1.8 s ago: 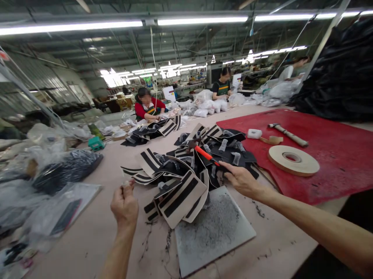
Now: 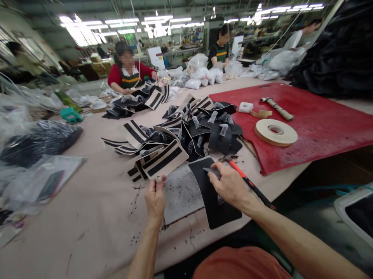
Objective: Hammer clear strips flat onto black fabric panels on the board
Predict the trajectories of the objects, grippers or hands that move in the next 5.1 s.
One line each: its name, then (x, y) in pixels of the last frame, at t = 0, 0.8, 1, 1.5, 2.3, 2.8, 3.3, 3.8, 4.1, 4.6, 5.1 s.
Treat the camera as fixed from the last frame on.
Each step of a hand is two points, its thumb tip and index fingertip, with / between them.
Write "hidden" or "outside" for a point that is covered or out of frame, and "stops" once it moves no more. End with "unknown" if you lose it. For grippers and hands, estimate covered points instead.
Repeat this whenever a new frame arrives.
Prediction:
orange-handled claw hammer: (245, 178) (245, 178) (245, 178) (245, 178) (239, 172) (231, 172) (227, 178) (237, 176) (239, 181) stops
small white-wrapped punch tool: (158, 180) (188, 174) (190, 174) (192, 175) (195, 175) (195, 175) (196, 177) (195, 176) (189, 174) (160, 172) (189, 174)
black fabric panel with clear strip: (216, 192) (202, 202) (203, 202) (205, 202) (205, 204) (205, 203) (205, 205) (206, 204) (204, 203) (198, 179) (203, 203)
left hand: (161, 179)/(164, 178) (190, 172)/(193, 172) (191, 172)/(193, 172) (194, 174)/(196, 173) (196, 177)/(200, 177) (197, 178)/(200, 177) (197, 178)/(201, 178) (198, 178)/(199, 177) (194, 172)/(193, 175) (166, 169)/(165, 170) (191, 173)/(191, 173)
right hand: (210, 173)/(210, 169) (196, 199)/(198, 186) (197, 199)/(198, 186) (200, 196)/(201, 186) (233, 172)/(235, 180) (225, 172)/(226, 176) (223, 179)/(227, 181) (225, 179)/(222, 172) (201, 197)/(194, 196) (208, 180)/(208, 177) (200, 206)/(200, 187)

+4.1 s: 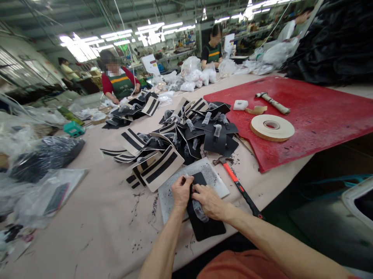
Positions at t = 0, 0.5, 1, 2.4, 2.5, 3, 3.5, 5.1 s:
orange-handled claw hammer: (237, 182) (237, 182) (237, 182) (236, 181) (230, 172) (221, 173) (222, 182) (236, 182)
small white-wrapped punch tool: (185, 178) (154, 179) (185, 178) (191, 181) (191, 180) (191, 180) (192, 183) hidden
black fabric panel with clear strip: (202, 207) (193, 183) (200, 206) (204, 209) (203, 209) (203, 208) (203, 211) hidden
left hand: (189, 176)/(189, 179) (159, 176)/(159, 177) (186, 178)/(187, 177) (192, 182)/(195, 181) (193, 182)/(195, 181) stops
right hand: (199, 201)/(192, 200) (203, 183)/(203, 180) (198, 211)/(196, 190) (226, 174)/(228, 179) (223, 171)/(224, 178) (216, 173)/(218, 177) (218, 184)/(222, 185) (162, 188)/(162, 183)

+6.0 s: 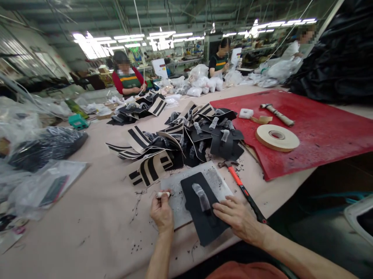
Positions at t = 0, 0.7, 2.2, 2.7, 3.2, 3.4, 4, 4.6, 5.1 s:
orange-handled claw hammer: (241, 186) (241, 186) (227, 178) (225, 181) (232, 180) (241, 182) stops
small white-wrapped punch tool: (163, 195) hidden (193, 179) (195, 180) (194, 178) (195, 180) (184, 177) (173, 175) (192, 179)
right hand: (226, 214)/(212, 211) (228, 220)/(214, 217) (222, 179)/(226, 185) (220, 180)/(224, 183) (230, 183)/(233, 188) (238, 180)/(241, 189) (200, 200)/(197, 198) (205, 200)/(206, 180) (201, 205)/(203, 196)

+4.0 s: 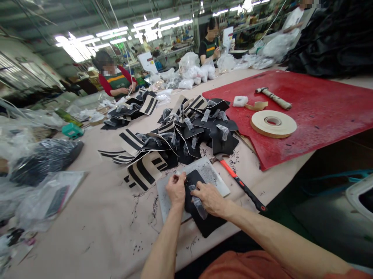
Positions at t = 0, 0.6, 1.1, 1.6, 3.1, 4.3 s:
orange-handled claw hammer: (237, 178) (237, 178) (237, 178) (237, 178) (221, 176) (240, 175)
small white-wrapped punch tool: (177, 177) (163, 178) (185, 178) (186, 177) (193, 179) (193, 179)
left hand: (184, 173)/(183, 177) (169, 176)/(169, 177) (187, 177)/(189, 176) (187, 175)/(188, 175) (195, 181)/(198, 180) (195, 181)/(198, 180)
right hand: (195, 198)/(192, 197) (199, 199)/(200, 179) (196, 204)/(198, 194) (198, 206)/(202, 204) (218, 177)/(224, 181) (236, 176)/(237, 175)

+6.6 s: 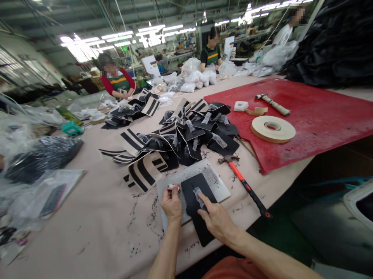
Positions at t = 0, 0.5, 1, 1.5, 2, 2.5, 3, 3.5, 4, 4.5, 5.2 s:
orange-handled claw hammer: (242, 180) (242, 180) (242, 180) (242, 178) (234, 173) (224, 185) (231, 179) (241, 176) stops
small white-wrapped punch tool: (172, 187) (185, 180) (188, 179) (192, 181) (192, 179) (193, 181) (194, 180) (193, 181) (189, 181) (162, 179) (186, 179)
black fabric panel with clear strip: (201, 207) (203, 208) (203, 208) (206, 209) (205, 208) (205, 210) (205, 208) (205, 209) (207, 210) (196, 175) (205, 208)
left hand: (175, 185)/(175, 185) (188, 178)/(189, 178) (190, 179)/(191, 178) (194, 182)/(196, 180) (194, 183)/(197, 182) (194, 183)/(198, 183) (195, 183)/(198, 183) (195, 183)/(197, 182) (194, 178)/(194, 183) (168, 176)/(166, 177) (189, 178)/(189, 177)
right hand: (201, 211)/(198, 194) (198, 206)/(199, 201) (198, 206)/(199, 202) (236, 182)/(238, 178) (229, 176)/(232, 183) (222, 180)/(227, 184) (228, 182)/(232, 185) (210, 193)/(204, 186) (201, 197)/(195, 194) (205, 179)/(203, 175) (202, 212)/(200, 198)

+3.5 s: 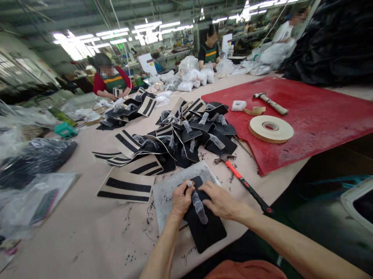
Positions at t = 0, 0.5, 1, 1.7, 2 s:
small white-wrapped punch tool: (190, 184) (186, 184) (158, 183) (183, 182) (186, 181)
black fabric panel with clear strip: (202, 213) (205, 214) (194, 178) (203, 212) (203, 211)
left hand: (192, 186)/(195, 185) (192, 181)/(191, 186) (164, 180)/(162, 180) (186, 181)/(187, 180) (188, 181)/(189, 180)
right hand: (208, 196)/(202, 189) (199, 199)/(193, 196) (203, 182)/(200, 177) (200, 216)/(198, 201) (199, 216)/(198, 204)

